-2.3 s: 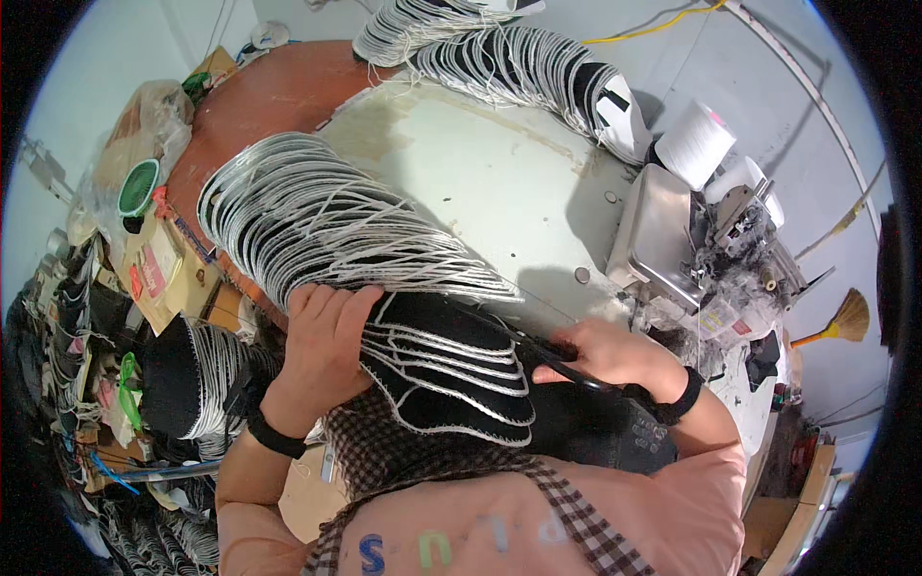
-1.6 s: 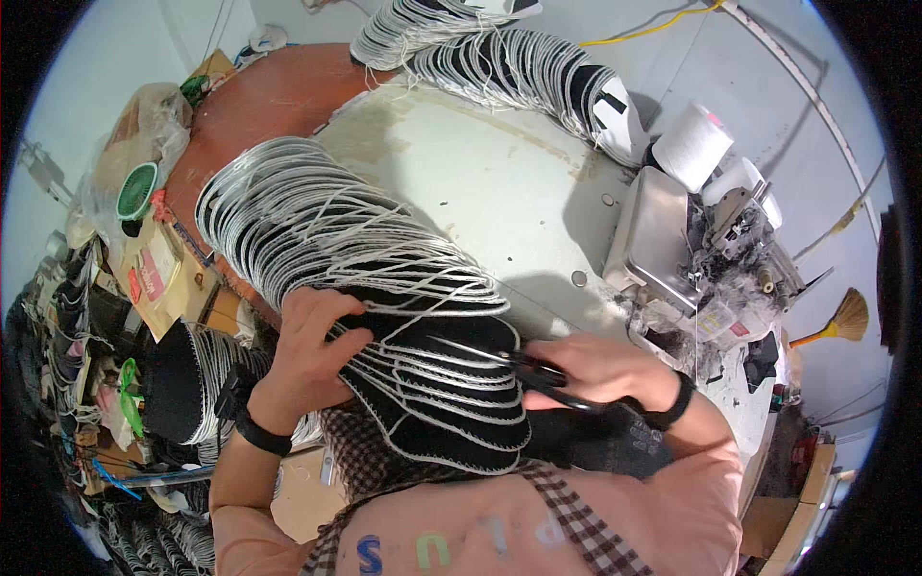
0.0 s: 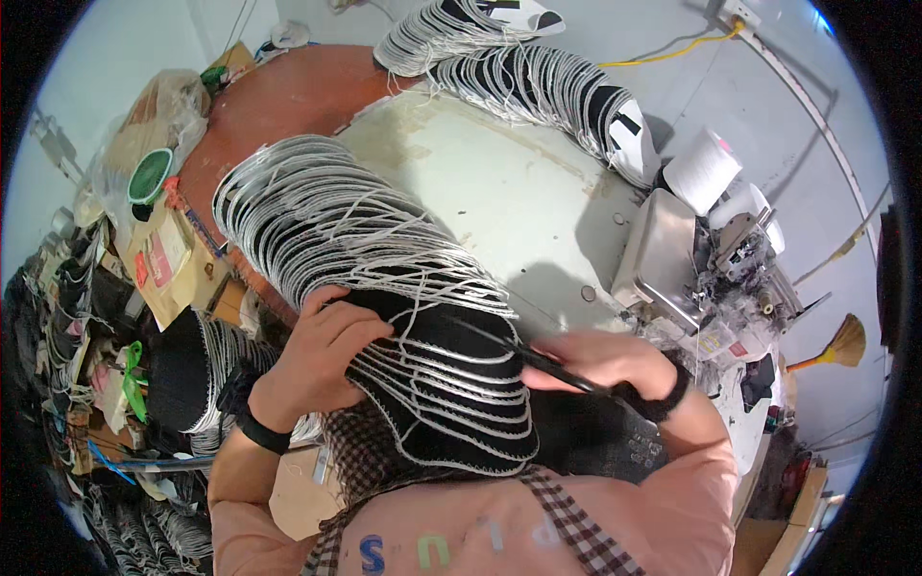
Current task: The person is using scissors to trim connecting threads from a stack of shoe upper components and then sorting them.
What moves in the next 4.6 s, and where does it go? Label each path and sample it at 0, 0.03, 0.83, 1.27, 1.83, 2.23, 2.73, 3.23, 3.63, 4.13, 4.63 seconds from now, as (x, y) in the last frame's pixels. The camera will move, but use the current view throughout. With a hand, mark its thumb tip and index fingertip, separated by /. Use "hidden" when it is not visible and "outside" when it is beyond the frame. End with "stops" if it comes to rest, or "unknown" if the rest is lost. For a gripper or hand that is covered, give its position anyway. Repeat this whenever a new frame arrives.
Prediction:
black scissors: (526, 354) (516, 346) (453, 302) (565, 361) (520, 329) (534, 345) (524, 346) (503, 333) (511, 327) (524, 348) (494, 351)
left hand: (354, 377)/(389, 333) (356, 375)/(390, 328) (366, 347)/(363, 285) (341, 358)/(355, 329) (348, 370)/(358, 345) (357, 362)/(357, 336) (347, 368)/(357, 343) (354, 374)/(364, 348) (351, 364)/(371, 332) (351, 363)/(358, 338) (352, 369)/(367, 347)
right hand: (524, 391)/(545, 376) (507, 376)/(530, 367) (436, 317)/(475, 332) (585, 391)/(599, 380) (511, 389)/(516, 345) (527, 386)/(546, 361) (520, 379)/(530, 360) (491, 379)/(507, 347) (501, 370)/(518, 352) (522, 382)/(536, 360) (495, 392)/(527, 374)

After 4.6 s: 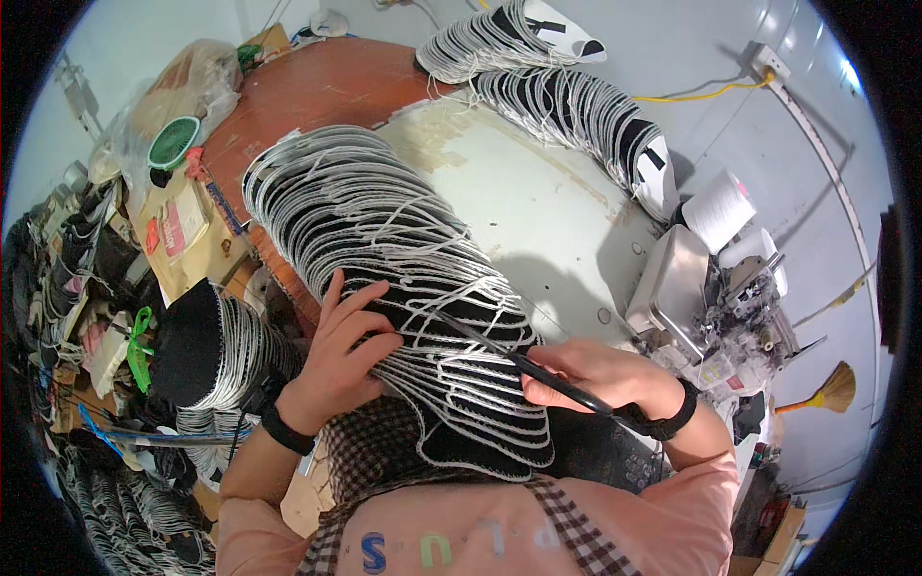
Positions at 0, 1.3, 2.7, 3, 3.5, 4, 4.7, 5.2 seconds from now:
black scissors: (519, 360) (550, 354) (532, 348) (532, 350) (540, 348) (549, 359) (502, 340) (542, 357)
left hand: (372, 364)/(394, 344) (375, 368)/(392, 348) (383, 371)/(394, 352) (379, 371)/(393, 354) (380, 371)/(392, 354) (376, 378)/(392, 365) (380, 395)/(404, 380) (381, 398)/(400, 376)
right hand: (520, 399)/(544, 385) (546, 383)/(551, 372) (520, 387)/(537, 352) (526, 391)/(537, 363) (530, 382)/(531, 353) (551, 395)/(571, 369) (498, 371)/(528, 345) (551, 398)/(573, 365)

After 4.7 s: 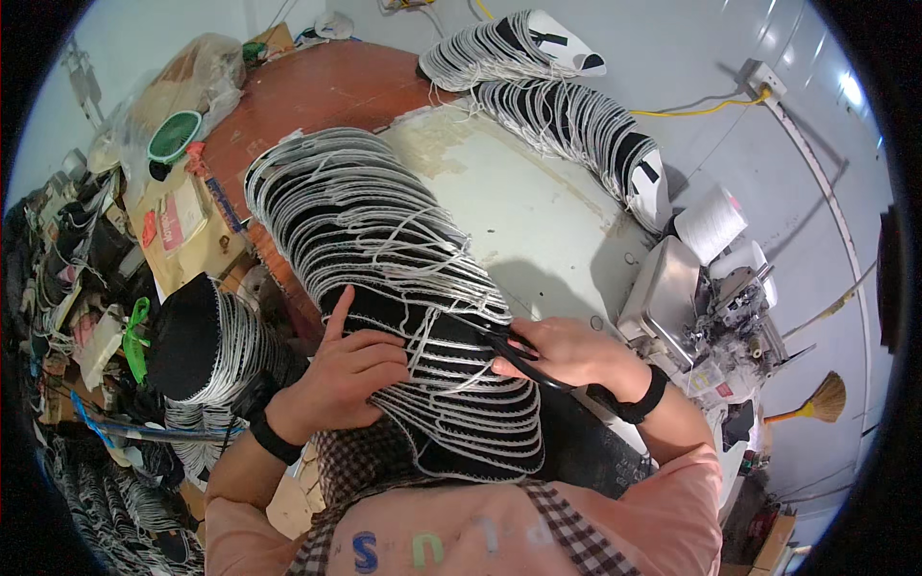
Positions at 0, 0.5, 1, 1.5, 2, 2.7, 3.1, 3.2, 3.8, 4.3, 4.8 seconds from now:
black scissors: (498, 343) (537, 360) (540, 350) (509, 320) (481, 322) (543, 368) (487, 317) (510, 342) (508, 337) (482, 310) (461, 288)
left hand: (377, 394)/(401, 379) (377, 398)/(397, 375) (382, 307)/(381, 291) (388, 317)/(396, 282) (392, 335)/(404, 263) (383, 328)/(366, 312) (387, 310)/(383, 289) (384, 310)/(372, 295) (387, 306)/(374, 288) (382, 299)/(380, 250) (393, 305)/(378, 265)
right hand: (494, 373)/(523, 349) (545, 400)/(567, 368) (539, 380)/(551, 361) (504, 346)/(524, 347) (467, 340)/(505, 357) (549, 407)/(562, 380) (473, 336)/(509, 344) (505, 369)/(535, 356) (506, 369)/(534, 346) (460, 323)/(501, 346) (445, 308)/(492, 316)

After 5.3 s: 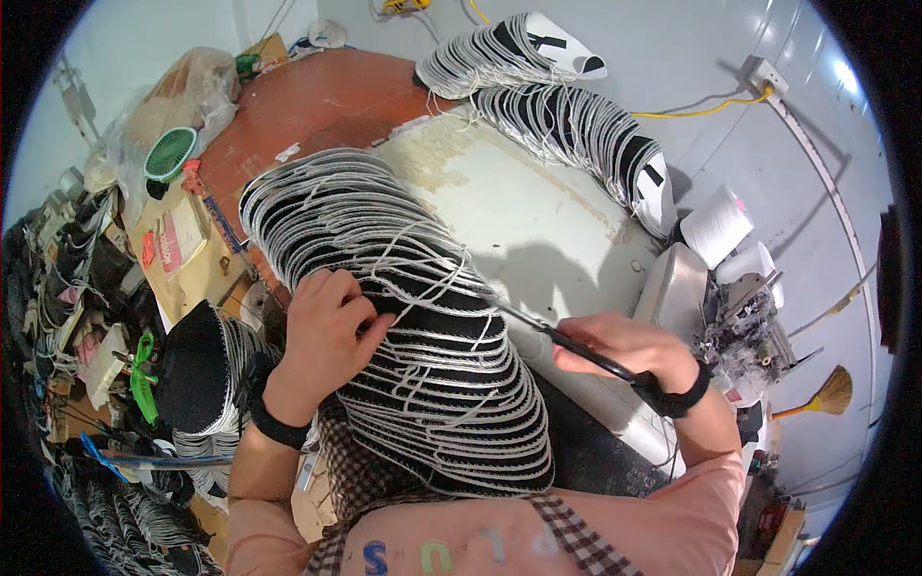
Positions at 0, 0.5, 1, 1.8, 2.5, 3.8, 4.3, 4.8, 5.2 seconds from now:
black scissors: (559, 337) (512, 323) (524, 298) (515, 335) (490, 326) (495, 322) (518, 309) (511, 354) (530, 338)
left hand: (387, 325)/(365, 325) (389, 321)/(372, 301) (399, 324)/(374, 305) (378, 333)/(380, 327) (382, 339)/(383, 330) (389, 343)/(391, 343) (388, 348)/(390, 331) (348, 307)/(343, 295) (360, 302)/(341, 304)
right hand: (555, 363)/(566, 355) (506, 347)/(511, 342) (521, 318)/(517, 342) (510, 365)/(533, 354) (478, 357)/(498, 345) (496, 342)/(501, 359) (512, 334)/(525, 351) (509, 387)/(531, 363) (526, 367)/(559, 360)

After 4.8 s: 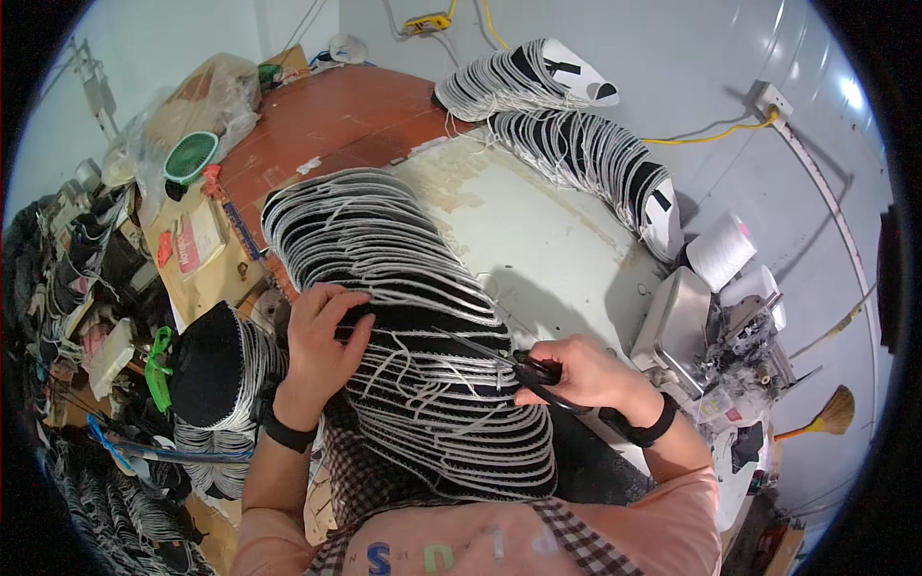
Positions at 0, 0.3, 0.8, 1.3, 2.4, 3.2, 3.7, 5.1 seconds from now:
black scissors: (521, 369) (540, 355) (491, 323) (481, 307) (471, 288) (477, 289) (494, 291) (467, 280)
stack of black white-edged shoe uppers: (416, 323) (414, 322) (404, 319) (401, 313) (393, 315) (394, 314) (388, 314) (386, 316)
left hand: (367, 317)/(363, 306) (378, 313)/(361, 315) (385, 320)/(362, 318) (389, 316)/(375, 294) (389, 313)/(373, 287) (386, 312)/(369, 309) (384, 308)/(365, 286) (383, 302)/(360, 274)
right hand: (518, 400)/(539, 378) (536, 381)/(567, 377) (478, 342)/(512, 332) (463, 327)/(517, 331) (459, 304)/(515, 323) (468, 296)/(511, 330) (493, 302)/(534, 327) (464, 301)/(514, 301)

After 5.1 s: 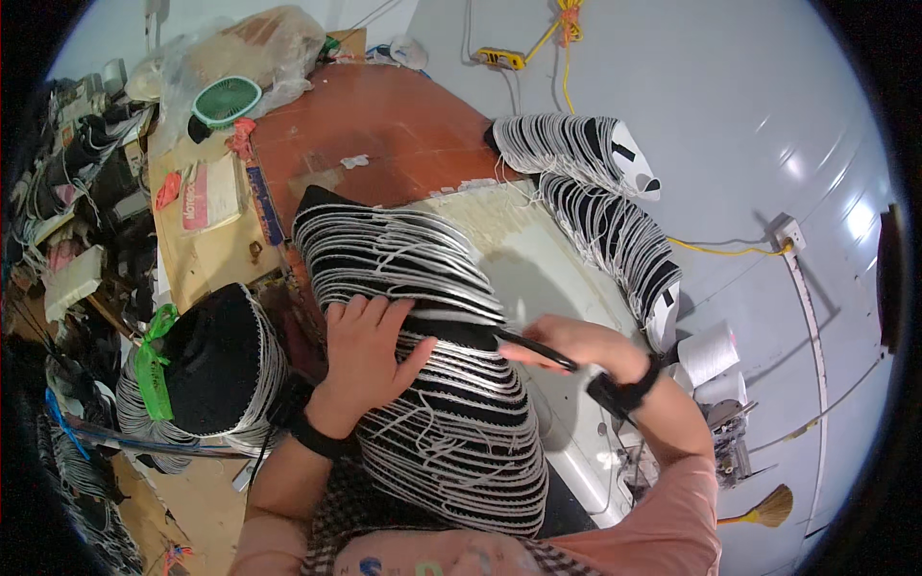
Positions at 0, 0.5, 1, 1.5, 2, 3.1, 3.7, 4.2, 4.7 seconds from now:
black scissors: (507, 337) (484, 306) (476, 298) (534, 335) (539, 332) (523, 324) (501, 307) (514, 310) (528, 333)
left hand: (428, 340)/(411, 305) (421, 335)/(405, 326) (426, 326)/(414, 290) (416, 316)/(399, 304) (414, 313)/(398, 306) (401, 318)/(396, 311) (396, 311)/(385, 294) (392, 311)/(383, 293) (376, 297)/(375, 265)
right hand: (503, 357)/(543, 367) (462, 316)/(498, 340) (452, 304)/(494, 334) (540, 348)/(558, 374) (548, 346)/(564, 368) (527, 352)/(542, 362) (496, 323)/(530, 347) (509, 338)/(532, 336) (531, 359)/(551, 353)

